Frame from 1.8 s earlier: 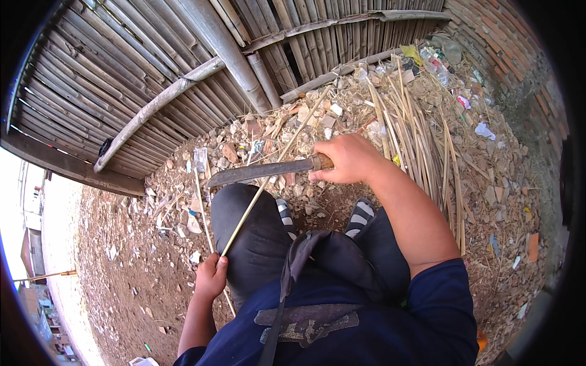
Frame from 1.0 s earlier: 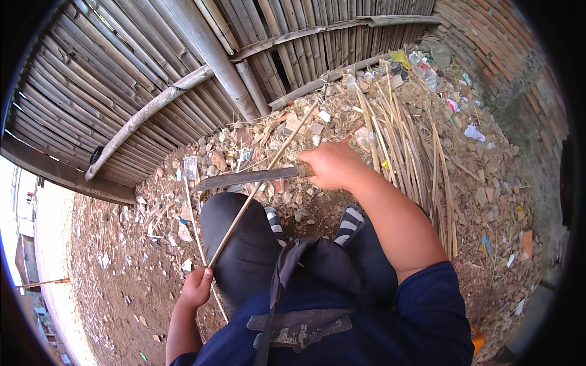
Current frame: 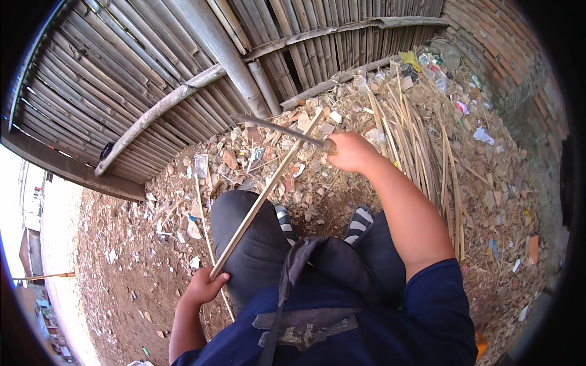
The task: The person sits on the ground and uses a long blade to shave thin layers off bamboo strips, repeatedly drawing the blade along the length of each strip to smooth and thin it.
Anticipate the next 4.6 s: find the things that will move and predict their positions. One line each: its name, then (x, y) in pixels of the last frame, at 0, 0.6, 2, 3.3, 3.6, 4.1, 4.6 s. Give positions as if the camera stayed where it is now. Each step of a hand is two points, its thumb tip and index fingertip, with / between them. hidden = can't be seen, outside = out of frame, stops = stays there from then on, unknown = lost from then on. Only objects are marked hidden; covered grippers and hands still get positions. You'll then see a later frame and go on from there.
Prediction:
machete with wooden handle: (289, 132) (275, 153) (311, 116) (309, 105) (313, 104) (352, 75) (402, 64)
flat bamboo strip: (267, 190) (267, 188) (265, 193) (247, 154) (264, 112) (325, 35) (326, 35)
left hand: (228, 275)/(217, 283) (228, 272)/(215, 274) (220, 262)/(208, 265) (199, 154)/(188, 146) (207, 88)/(209, 63) (335, 181)/(319, 152) (272, 148)/(278, 152)
right hand: (330, 159)/(331, 152) (329, 168)/(326, 158) (344, 146)/(346, 143) (327, 158)/(333, 154) (326, 156)/(335, 149) (326, 128)/(336, 126) (368, 92)/(374, 99)

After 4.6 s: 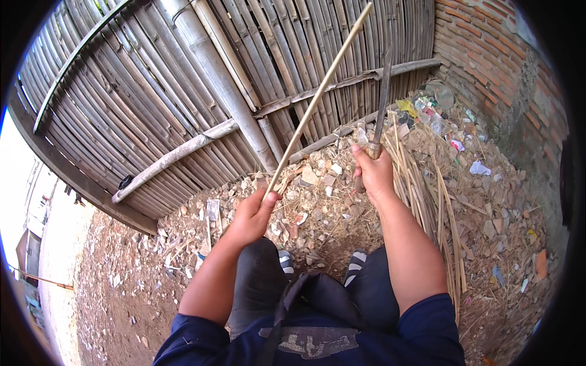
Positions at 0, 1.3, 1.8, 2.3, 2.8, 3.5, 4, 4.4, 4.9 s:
machete with wooden handle: (381, 117) (271, 200) (275, 205) (270, 203) (259, 229) (285, 188) (271, 209) (280, 196) (273, 214)
flat bamboo strip: (316, 99) (267, 235) (268, 230) (266, 227) (270, 230) (270, 227) (270, 227) (268, 229) (266, 233)
left hand: (273, 195)/(278, 199) (230, 294)/(223, 302) (228, 288)/(222, 298) (227, 290)/(221, 298) (226, 291)/(221, 297) (228, 289)/(221, 297) (225, 290)/(220, 297) (224, 290)/(218, 299) (220, 295)/(215, 303)
right hand: (352, 146)/(359, 151) (307, 219)/(309, 218) (313, 220)/(312, 218) (308, 219)/(309, 213) (303, 229)/(303, 224) (324, 206)/(323, 199) (317, 218)/(315, 213) (324, 212)/(321, 207) (321, 215)/(316, 209)

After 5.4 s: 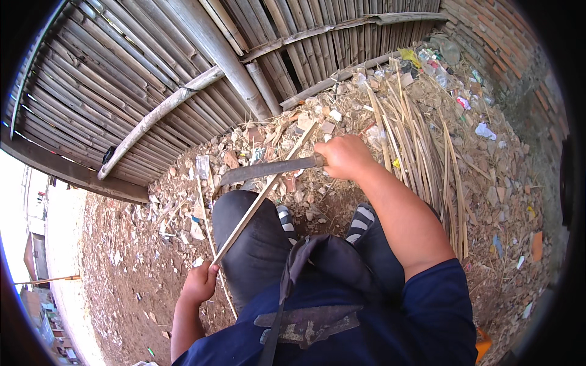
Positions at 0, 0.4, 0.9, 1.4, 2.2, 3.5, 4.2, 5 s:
machete with wooden handle: (275, 167) (315, 95) (268, 143) (262, 170) (260, 167) (289, 134) (285, 144) (284, 139)
left hand: (216, 264)/(212, 274) (218, 268)/(216, 277) (228, 262)/(223, 267) (228, 265)/(222, 270) (228, 260)/(223, 269) (223, 257)/(217, 265) (218, 262)/(215, 277) (219, 265)/(216, 281)
right hand: (332, 164)/(328, 158) (344, 136)/(346, 127) (314, 167)/(311, 152) (314, 180)/(310, 169) (309, 180)/(308, 176) (329, 159)/(328, 159) (328, 163)/(326, 161) (331, 160)/(328, 156)

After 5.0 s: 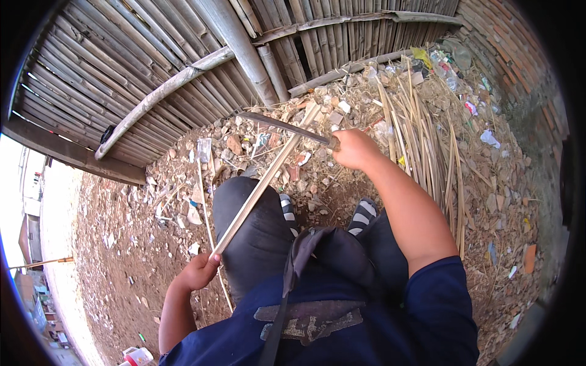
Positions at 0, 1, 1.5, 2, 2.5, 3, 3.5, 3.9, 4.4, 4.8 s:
machete with wooden handle: (293, 129) (312, 121) (292, 120) (349, 81) (352, 73) (443, 155) (434, 222) (428, 213) (434, 210) (446, 175)
flat bamboo strip: (266, 179) (277, 181) (271, 178) (203, 180) (207, 232) stops
left hand: (219, 255)/(214, 272) (217, 259)/(212, 276) (221, 261)/(217, 277) (198, 257)/(202, 271) (201, 269)/(191, 266) (223, 293)/(225, 292) (222, 266)/(221, 261) (228, 276)/(228, 273) (228, 274)/(228, 271) (195, 211)/(192, 204)
right hand: (340, 153)/(336, 149) (355, 148)/(351, 136) (338, 145)/(340, 139) (366, 127)/(370, 117) (368, 114)/(377, 102) (444, 190)/(451, 185) (425, 253)/(430, 251) (418, 245)/(423, 242) (428, 241)/(434, 240) (446, 211)/(450, 205)

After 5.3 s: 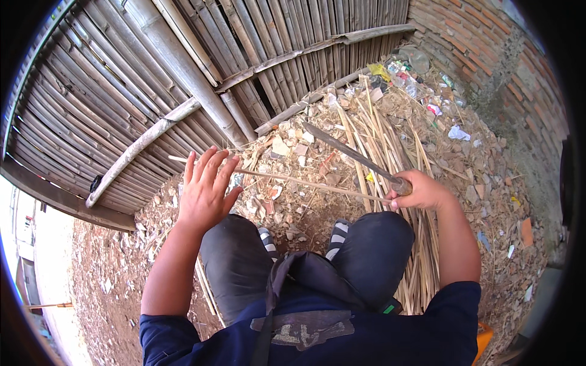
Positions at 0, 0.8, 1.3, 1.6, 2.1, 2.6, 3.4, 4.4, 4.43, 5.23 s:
machete with wooden handle: (359, 157) (295, 112) (246, 194) (246, 197) (258, 168) (279, 119) (312, 108) (314, 113) (313, 112) (289, 118)
flat bamboo strip: (286, 178) (262, 181) (255, 182) (259, 184) (254, 187) (267, 173) (291, 149) (293, 173) (292, 174) (304, 191)
left hand: (236, 188)/(235, 156) (196, 278)/(191, 279) (210, 287)/(213, 297) (211, 289)/(211, 298) (211, 291)/(216, 303) (225, 258)/(219, 269) (239, 226)/(238, 245) (244, 218)/(229, 219) (245, 218)/(229, 219) (269, 218)/(258, 211)
right hand: (392, 205)/(393, 196) (339, 147)/(347, 135) (285, 202)/(287, 188) (287, 204)/(293, 193) (291, 190)/(297, 173) (290, 166)/(294, 162) (295, 147)/(298, 148) (303, 146)/(301, 147) (303, 146)/(301, 147) (296, 170)/(289, 163)

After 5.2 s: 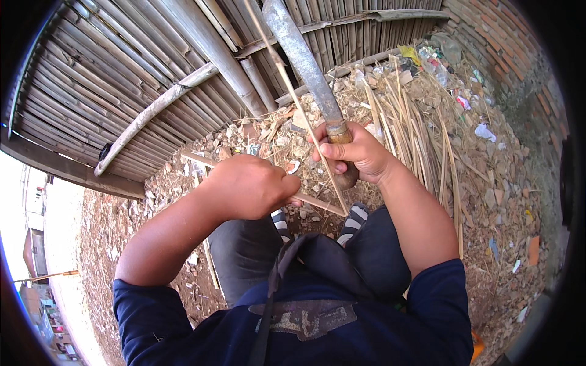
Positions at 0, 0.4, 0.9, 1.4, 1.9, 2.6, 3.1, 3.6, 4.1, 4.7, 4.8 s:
machete with wooden handle: (318, 87) (297, 97) (279, 108) (292, 101) (338, 81) (352, 78) (381, 60) (377, 66) (281, 94) (292, 95) (283, 105)
flat bamboo strip: (328, 171) (328, 184) (322, 202) (329, 199) (275, 151) (319, 121) (325, 95) (306, 90) (294, 76) (302, 109) (294, 115)
left hand: (285, 198)/(274, 189) (306, 200)/(288, 152) (303, 214)/(289, 132) (316, 211)/(270, 112) (294, 151)/(287, 144) (324, 155)/(304, 145) (301, 118)/(290, 115) (255, 153)/(249, 154) (251, 164)/(244, 165) (251, 195)/(245, 182) (256, 205)/(245, 184)
right hand: (321, 147)/(313, 138) (315, 168)/(311, 155) (310, 186)/(308, 173) (317, 174)/(308, 169) (330, 123)/(327, 127) (324, 128)/(330, 111) (349, 108)/(357, 95) (356, 99)/(365, 93) (310, 142)/(321, 125) (323, 147)/(323, 132) (321, 151)/(320, 135)

